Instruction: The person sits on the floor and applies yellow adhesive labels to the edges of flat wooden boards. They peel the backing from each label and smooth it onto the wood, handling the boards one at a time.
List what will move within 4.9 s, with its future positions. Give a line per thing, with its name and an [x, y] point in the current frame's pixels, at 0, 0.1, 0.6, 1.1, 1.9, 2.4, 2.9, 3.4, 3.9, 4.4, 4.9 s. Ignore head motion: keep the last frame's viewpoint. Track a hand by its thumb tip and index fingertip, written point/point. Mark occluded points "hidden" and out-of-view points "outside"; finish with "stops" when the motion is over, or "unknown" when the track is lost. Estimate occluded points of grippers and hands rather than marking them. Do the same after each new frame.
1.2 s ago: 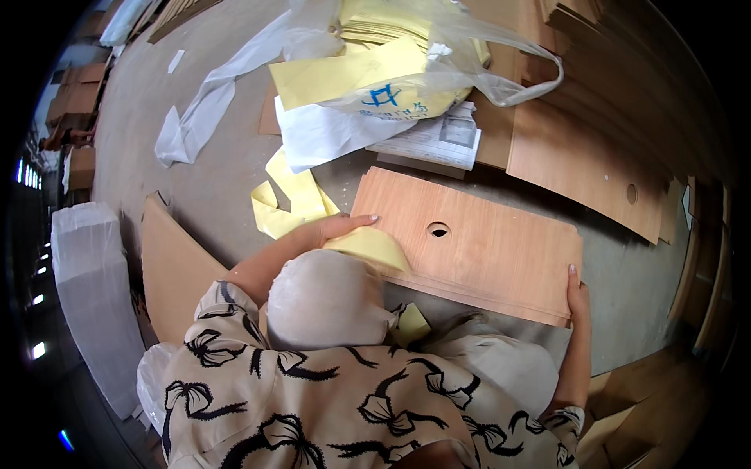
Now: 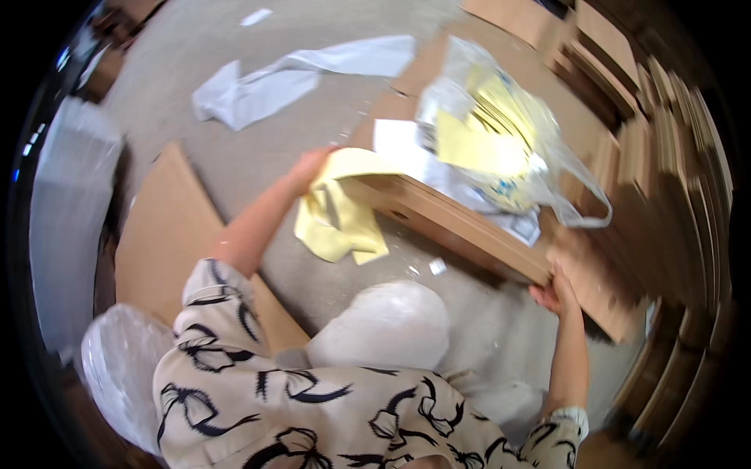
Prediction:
long yellow backing paper strip: [338, 211] [339, 211] [343, 202] [328, 208] [364, 226] stops
stack of wooden boards with round hole: hidden hidden hidden hidden [723, 199] [723, 199] [724, 241] [662, 255] [605, 320] [618, 357] [594, 318]
left hand: [333, 144]/[346, 155] [334, 150]/[342, 160] [336, 156]/[338, 134] [295, 189]/[298, 170] [452, 170]/[446, 164] unknown
right hand: [557, 257]/[540, 272] [565, 266]/[548, 281] [463, 259]/[458, 260] [536, 334]/[534, 330] [684, 278]/[689, 275] [663, 329]/[660, 328] [696, 313]/[686, 300] [710, 312]/[704, 300] [652, 385]/[653, 362] [642, 412]/[648, 392] [620, 375]/[639, 327]

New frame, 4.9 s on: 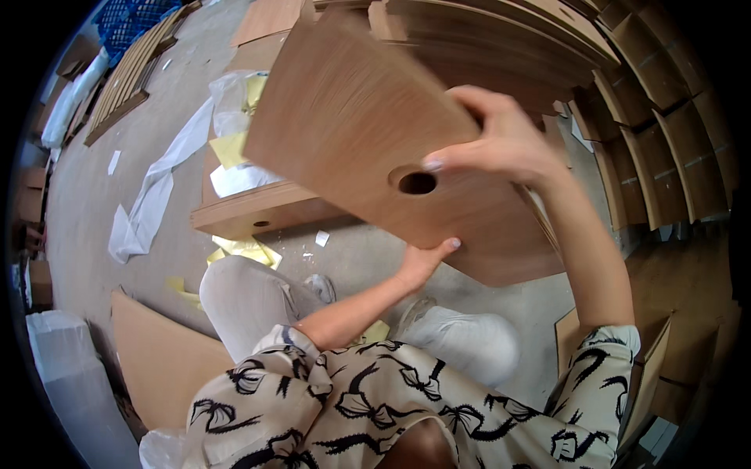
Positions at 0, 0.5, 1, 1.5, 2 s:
stack of wooden boards with round hole: [405, 158] [402, 230] [402, 219] [379, 210] [365, 192]
left hand: [459, 246]/[442, 224] [428, 257]/[434, 253] [420, 235]/[426, 241] [375, 283]/[345, 272] [230, 383]/[240, 381]
right hand: [435, 166]/[436, 117] [355, 239]/[354, 207] [359, 231]/[354, 199] [378, 219]/[375, 193] [354, 142]/[354, 137]

